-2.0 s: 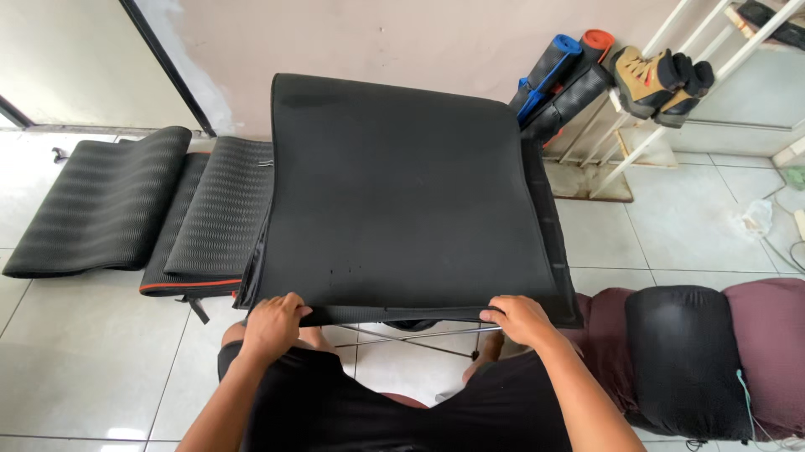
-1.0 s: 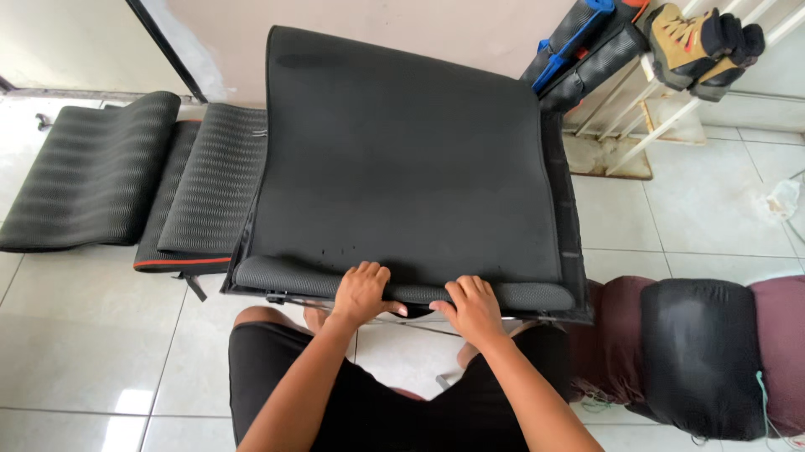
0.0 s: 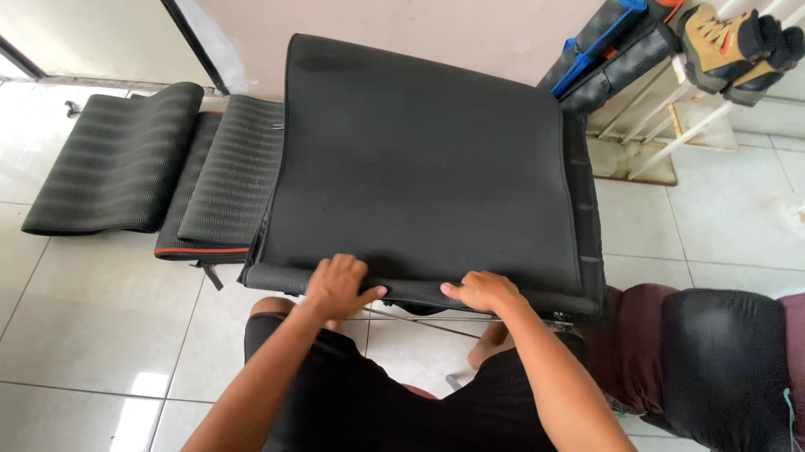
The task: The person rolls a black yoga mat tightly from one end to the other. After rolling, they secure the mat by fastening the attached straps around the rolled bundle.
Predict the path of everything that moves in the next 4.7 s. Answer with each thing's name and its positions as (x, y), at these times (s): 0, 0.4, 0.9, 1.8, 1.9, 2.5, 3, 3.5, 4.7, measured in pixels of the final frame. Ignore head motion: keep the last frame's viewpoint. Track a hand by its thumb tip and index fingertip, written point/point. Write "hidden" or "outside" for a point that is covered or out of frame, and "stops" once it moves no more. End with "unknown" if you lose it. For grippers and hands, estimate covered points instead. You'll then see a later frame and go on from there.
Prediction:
black yoga mat: (421, 186) (422, 180) (420, 181) (418, 201) (419, 201) (417, 199) (420, 193) (418, 189) (416, 205)
left hand: (384, 292)/(359, 275) (424, 315)/(398, 285) (423, 308)/(400, 278) (419, 330)/(400, 302) (414, 334)/(402, 300) (399, 322)/(399, 318) (419, 320)/(413, 293) (419, 313)/(413, 278) (378, 333)/(370, 301)
right hand: (441, 287)/(469, 296) (439, 287)/(465, 292) (435, 300)/(448, 285) (485, 318)/(510, 305) (484, 316)/(508, 301) (449, 321)/(463, 298) (441, 322)/(460, 292) (442, 307)/(466, 292) (442, 331)/(465, 307)

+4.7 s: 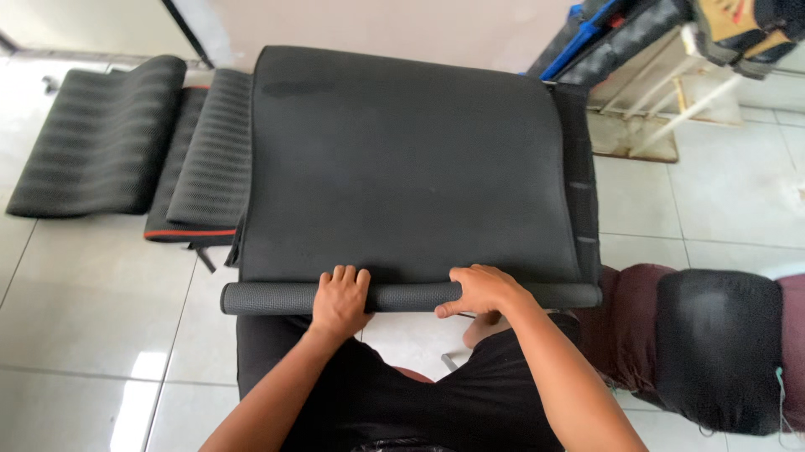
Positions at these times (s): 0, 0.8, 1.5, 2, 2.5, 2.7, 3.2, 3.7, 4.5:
black yoga mat: (407, 186) (404, 183) (406, 192) (424, 150) (425, 178) (422, 182) (423, 189) (472, 188) (430, 200)
left hand: (370, 316)/(361, 284) (356, 296)/(359, 271) (352, 280)/(365, 268) (382, 174)/(379, 177) (311, 212)/(279, 220) (273, 226)/(245, 234) (288, 241)/(256, 225) (340, 236)/(322, 231) (401, 331)/(373, 270)
right hand: (433, 316)/(458, 291) (442, 307)/(459, 277) (433, 319)/(458, 289) (505, 211)/(510, 202) (442, 298)/(461, 271) (443, 299)/(459, 273) (452, 310)/(472, 281) (557, 273)/(561, 251) (460, 324)/(470, 287)

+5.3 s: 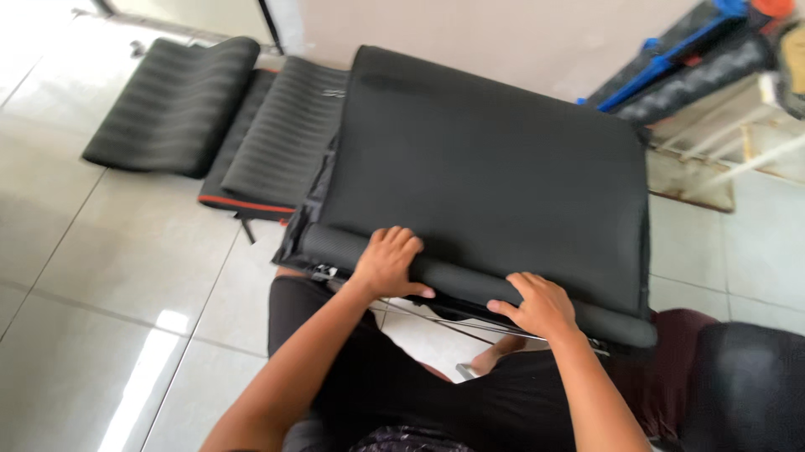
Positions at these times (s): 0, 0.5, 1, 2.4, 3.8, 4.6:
black yoga mat: (488, 201) (485, 185) (482, 193) (475, 194) (468, 198) (471, 180)
left hand: (428, 299)/(416, 250) (406, 272)/(381, 235) (395, 265)/(373, 244) (383, 276)/(357, 249) (378, 275)/(386, 252) (404, 289)/(410, 245)
right hand: (492, 308)/(511, 283) (499, 308)/(526, 273) (515, 314)/(545, 293) (635, 291)/(648, 286) (629, 319)/(648, 302) (539, 319)/(543, 282)

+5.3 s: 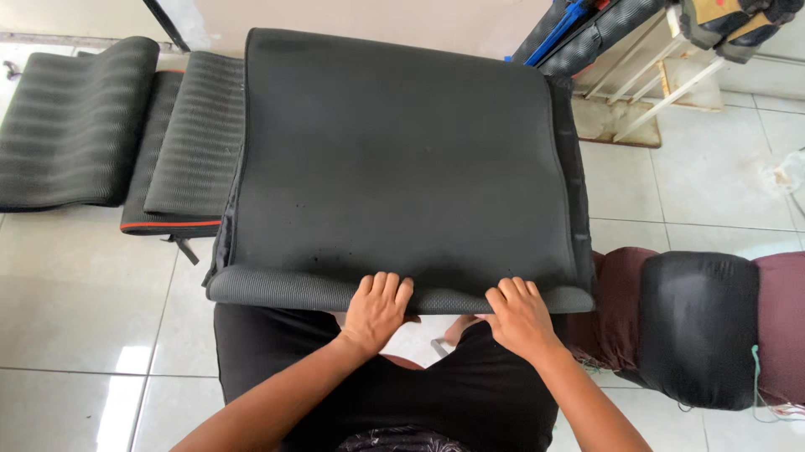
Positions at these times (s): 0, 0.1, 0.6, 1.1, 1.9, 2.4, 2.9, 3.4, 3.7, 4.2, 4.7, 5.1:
left hand: (413, 303)/(406, 283) (405, 304)/(399, 300) (387, 296)/(384, 288) (341, 291)/(339, 288) (401, 306)/(389, 275) (409, 295)/(387, 263) (411, 292)/(379, 268) (412, 299)/(377, 279) (396, 316)/(376, 277) (400, 303)/(375, 267) (394, 309)/(364, 274) (397, 298)/(365, 266)
right hand: (482, 317)/(493, 301) (472, 321)/(480, 293) (413, 305)/(432, 296) (415, 306)/(426, 274) (405, 315)/(426, 284) (420, 288)/(448, 271) (412, 285)/(438, 268) (419, 313)/(446, 286) (414, 301)/(442, 282) (413, 301)/(439, 267) (408, 305)/(436, 287) (429, 301)/(457, 274)

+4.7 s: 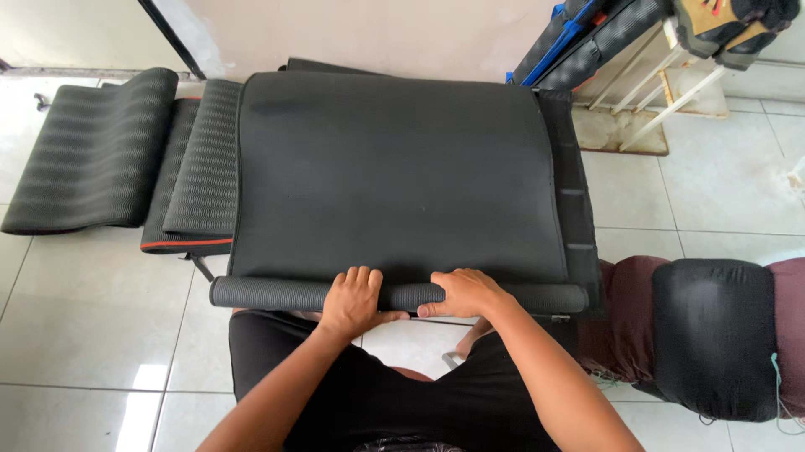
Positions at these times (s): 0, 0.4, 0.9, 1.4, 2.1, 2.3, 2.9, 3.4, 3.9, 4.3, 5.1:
left hand: (401, 321)/(372, 287) (404, 310)/(373, 279) (394, 328)/(362, 295) (367, 267)/(343, 272) (251, 263)/(227, 273) (247, 263)/(226, 269) (241, 279)/(219, 288) (367, 326)/(348, 274) (367, 310)/(346, 272) (375, 321)/(338, 288) (361, 314)/(346, 263)
right hand: (414, 316)/(442, 298) (436, 312)/(463, 286) (430, 321)/(452, 292) (446, 305)/(455, 274) (529, 276)/(549, 252) (556, 257)/(559, 253) (564, 276)/(564, 269) (557, 280)/(558, 290) (454, 322)/(469, 266) (456, 317)/(479, 290) (456, 318)/(468, 269)

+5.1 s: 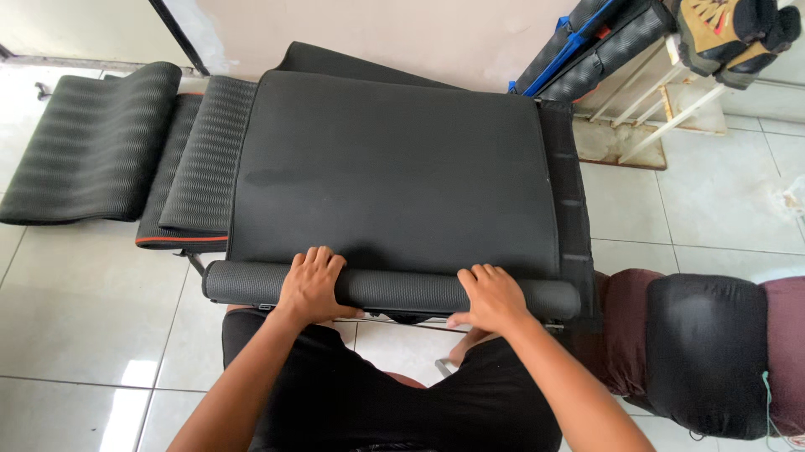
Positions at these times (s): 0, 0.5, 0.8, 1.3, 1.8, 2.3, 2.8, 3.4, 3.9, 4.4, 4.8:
black yoga mat: (396, 196) (398, 206) (395, 199) (399, 205) (393, 209) (390, 212) (407, 212) (398, 204) stops
left hand: (356, 318)/(342, 266) (356, 335)/(344, 287) (357, 314)/(349, 271) (304, 261)/(281, 268) (247, 273)/(213, 278) (234, 277)/(219, 273) (244, 275)/(232, 278) (245, 246)/(223, 248) (368, 313)/(343, 272) (367, 309)/(342, 264) (369, 331)/(347, 275)
right hand: (451, 325)/(464, 276) (462, 338)/(462, 297) (453, 330)/(461, 275) (462, 334)/(463, 286) (451, 338)/(460, 296) (565, 301)/(557, 290) (586, 293)/(590, 298) (564, 266)/(561, 275) (554, 262)/(562, 282) (443, 321)/(468, 268) (454, 334)/(466, 291)

